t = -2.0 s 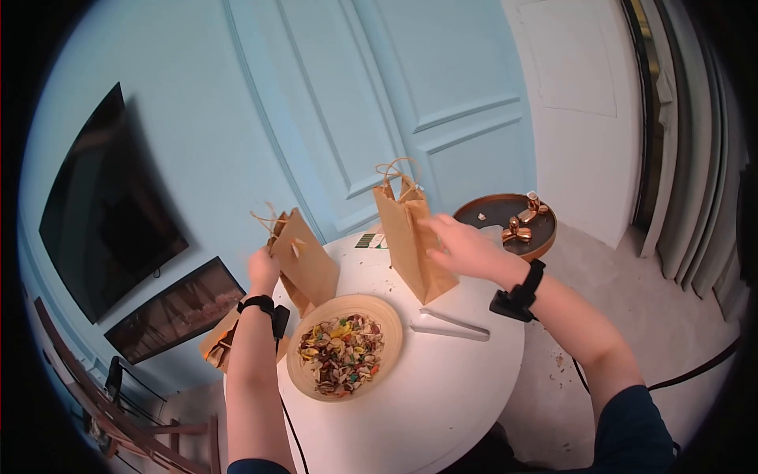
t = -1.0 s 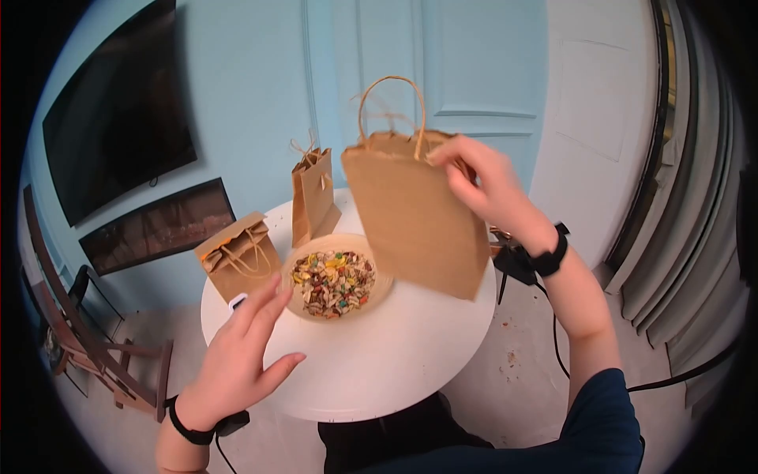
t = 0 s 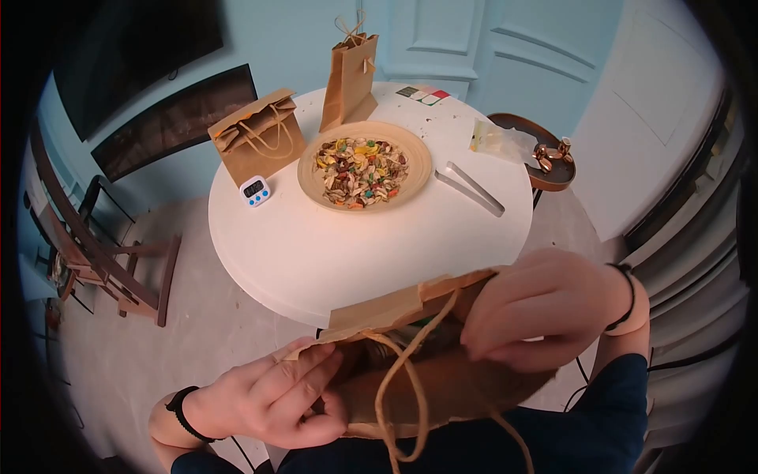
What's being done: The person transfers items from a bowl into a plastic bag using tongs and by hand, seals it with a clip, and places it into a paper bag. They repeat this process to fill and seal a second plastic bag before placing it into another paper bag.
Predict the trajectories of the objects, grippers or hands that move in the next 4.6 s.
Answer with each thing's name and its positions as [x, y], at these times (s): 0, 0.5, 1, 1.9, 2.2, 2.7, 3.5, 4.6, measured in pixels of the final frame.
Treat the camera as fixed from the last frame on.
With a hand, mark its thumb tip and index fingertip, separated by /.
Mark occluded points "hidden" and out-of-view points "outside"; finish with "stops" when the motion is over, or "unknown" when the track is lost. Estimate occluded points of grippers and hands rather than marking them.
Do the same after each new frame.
brown paper bag with handles: [420, 350] [419, 311] [430, 212] [452, 88] [422, 110] stops
clear zip bag with orange dots: hidden hidden [500, 92] [588, 129] [538, 146] [391, 226] [376, 234] [384, 246]
green sealing clip: hidden hidden [536, 71] [600, 122] [550, 143] [404, 212] [382, 230] [397, 249]
left hand: [319, 387]/[316, 402] [333, 330]/[330, 349] [367, 160]/[354, 145] [439, 67]/[431, 60] [499, 101]/[494, 81] [368, 204]/[364, 208] [341, 245]/[340, 247] [356, 257]/[360, 248]
right hand: [499, 352]/[484, 340] [395, 316]/[381, 307] [550, 32]/[523, 21] [609, 96]/[603, 93] [540, 107]/[541, 110] [428, 218]/[425, 202] [404, 231]/[403, 231] [409, 224]/[391, 216]

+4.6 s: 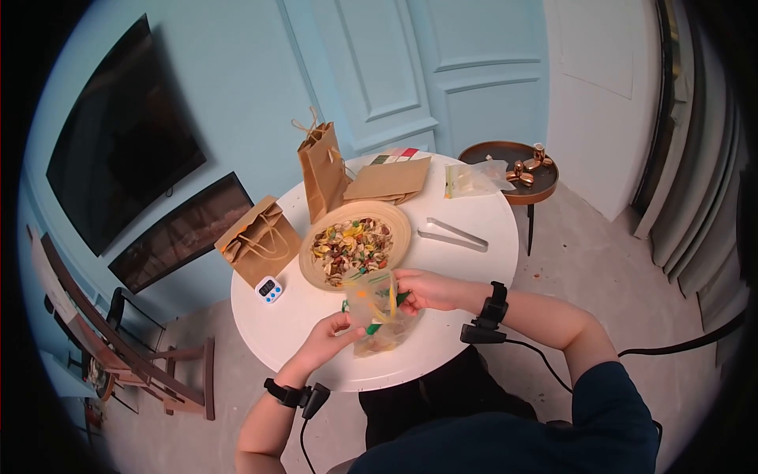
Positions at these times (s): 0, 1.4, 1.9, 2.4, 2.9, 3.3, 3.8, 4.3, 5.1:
clear zip bag with orange dots: [379, 313] [333, 239] [344, 238] [334, 225] [326, 212] [326, 193] [343, 261] [370, 341] [376, 341]
green sealing clip: [388, 313] [428, 273] stops
left hand: [358, 327]/[362, 319] [304, 232]/[316, 235] [316, 240]/[322, 235] [312, 231]/[319, 226] [292, 276]/[294, 266] [283, 313]/[288, 303] [279, 303]/[290, 289] [339, 351]/[325, 327] [360, 375]/[344, 329]
right hand: [393, 290]/[379, 287] [360, 209]/[361, 206] [365, 255]/[355, 224] [343, 198]/[346, 197] [315, 158]/[321, 159] [309, 140]/[313, 139] [393, 220]/[394, 226] [385, 361]/[363, 326] [409, 341]/[389, 313]

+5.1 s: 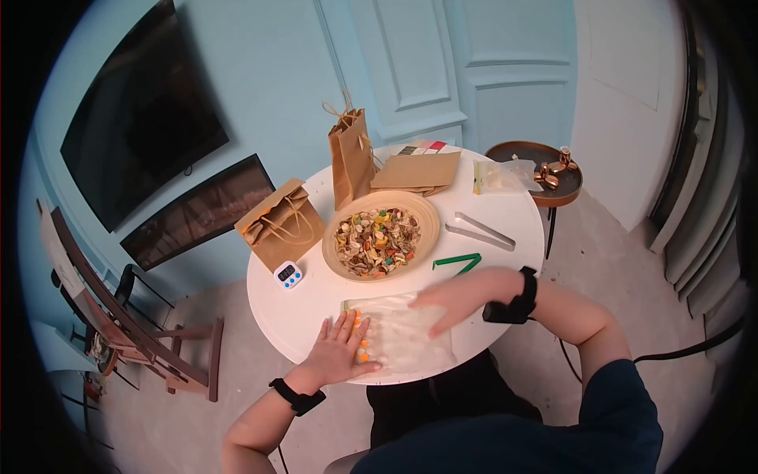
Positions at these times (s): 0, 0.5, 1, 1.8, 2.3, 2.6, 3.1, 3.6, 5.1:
brown paper bag with torn sticker: [351, 158] [357, 146] [356, 147] [342, 233] [372, 319] [388, 324] [384, 341] [388, 329] [388, 114]
clear zip bag with orange dots: hidden hidden hidden hidden hidden hidden [380, 323] hidden [544, 154]
pink sealing clip: hidden hidden hidden hidden hidden [387, 321] [398, 330] [373, 323] [560, 153]
left hand: [379, 368]/[365, 319] [350, 161]/[342, 142] [334, 137]/[334, 136] [263, 230]/[267, 223] [297, 329]/[298, 321] [319, 361]/[322, 361] [332, 398]/[337, 393] [328, 381]/[332, 370] [341, 114]/[341, 119]
right hand: [435, 335]/[415, 306] [455, 254]/[442, 243] [490, 232]/[473, 230] [412, 148]/[379, 143] [342, 280]/[333, 281] [359, 339]/[374, 307] [384, 315]/[381, 309] [382, 339]/[384, 319] [562, 126]/[554, 127]

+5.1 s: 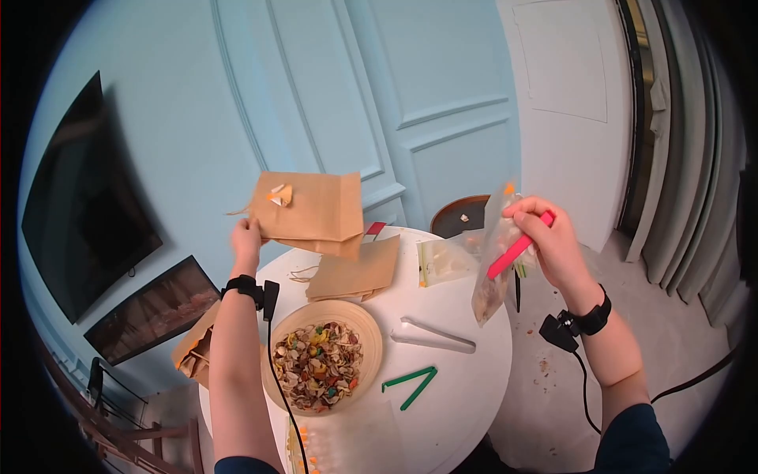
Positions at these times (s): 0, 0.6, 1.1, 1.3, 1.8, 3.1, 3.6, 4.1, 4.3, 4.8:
brown paper bag with torn sticker: [308, 213] [349, 277] [324, 317] stops
clear zip bag with orange dots: [497, 261] [450, 324] [350, 448] [340, 455] [344, 471] [287, 412] [303, 388] [303, 331] [299, 313] [292, 293]
pink sealing clip: [519, 246] [460, 324] [356, 418] [341, 429] [327, 430] hidden [387, 423] stops
left hand: [256, 222]/[257, 226] [315, 290]/[317, 270] [336, 452]/[320, 430] [318, 459]/[306, 441] [290, 455]/[291, 454] [233, 423]/[234, 412] [248, 391]/[248, 381] [284, 368]/[284, 369] [279, 360]/[285, 364] [277, 365]/[284, 365]
right hand: [519, 215]/[508, 217] [444, 304]/[438, 300] [330, 446]/[320, 432] [313, 462]/[312, 450] [314, 470]/[310, 452] [331, 450]/[315, 437] [337, 402]/[334, 403] [293, 285]/[304, 283] [276, 276]/[281, 273] [248, 256]/[255, 255]

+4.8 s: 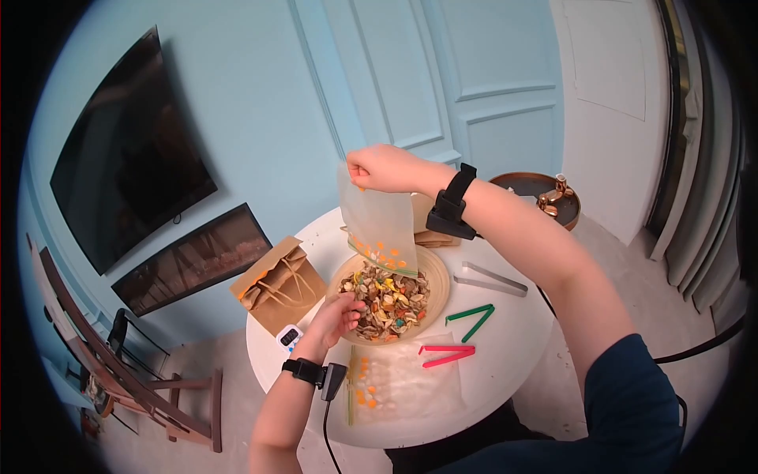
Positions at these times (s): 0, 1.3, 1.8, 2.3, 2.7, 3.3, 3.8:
green sealing clip: [473, 319] [473, 319] [465, 314] [474, 294] [481, 291] stops
clear zip bag with orange dots: [379, 223] [395, 378] [404, 369] stops
pink sealing clip: [449, 353] [442, 352] [472, 328] [476, 300] [483, 304] stops
left hand: [350, 294]/[355, 295] [373, 408]/[355, 380] [430, 418]/[415, 377] [293, 322]/[288, 302] [263, 284]/[269, 275] [266, 333]/[268, 325] [293, 350]/[280, 340]
right hand: [359, 178]/[363, 178] [455, 368]/[444, 357] [486, 337]/[482, 330] [492, 314]/[486, 297] [503, 327]/[493, 308] [499, 357]/[497, 349] [496, 353]/[500, 349]

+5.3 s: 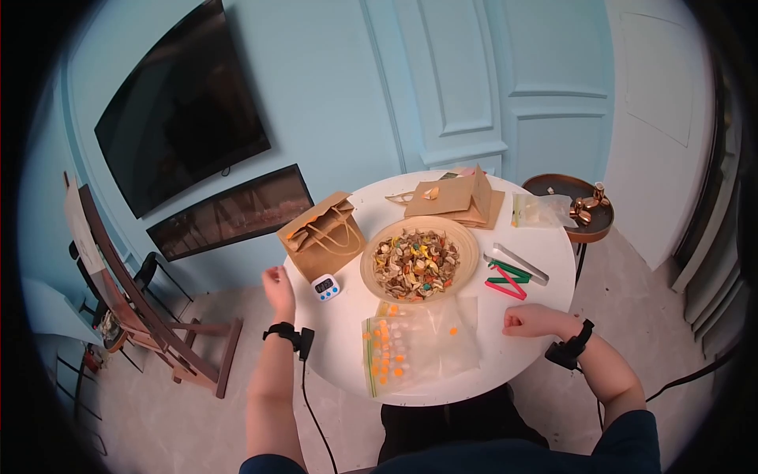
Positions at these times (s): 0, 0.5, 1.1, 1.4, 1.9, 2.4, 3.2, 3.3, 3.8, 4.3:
white digital timer with blue buttons: [326, 288] [326, 288] [326, 288] [326, 288] [325, 287] [328, 287] [432, 269] [436, 264] [479, 198] [503, 186]
left hand: [285, 267]/[279, 269] [297, 238]/[299, 227] [300, 225]/[295, 221] [296, 256]/[295, 252] [311, 281]/[315, 285] [313, 278]/[318, 281] [413, 251]/[417, 265] [420, 245]/[423, 260] [408, 225]/[415, 229] [368, 245]/[374, 249]
right hand: [505, 333]/[512, 330] [504, 332]/[511, 328] [504, 331]/[512, 328] [504, 331]/[511, 327] [505, 330]/[512, 327] [503, 330]/[510, 326] [454, 251]/[444, 248] [455, 249]/[445, 247] [493, 190]/[489, 192] [509, 180]/[509, 182]

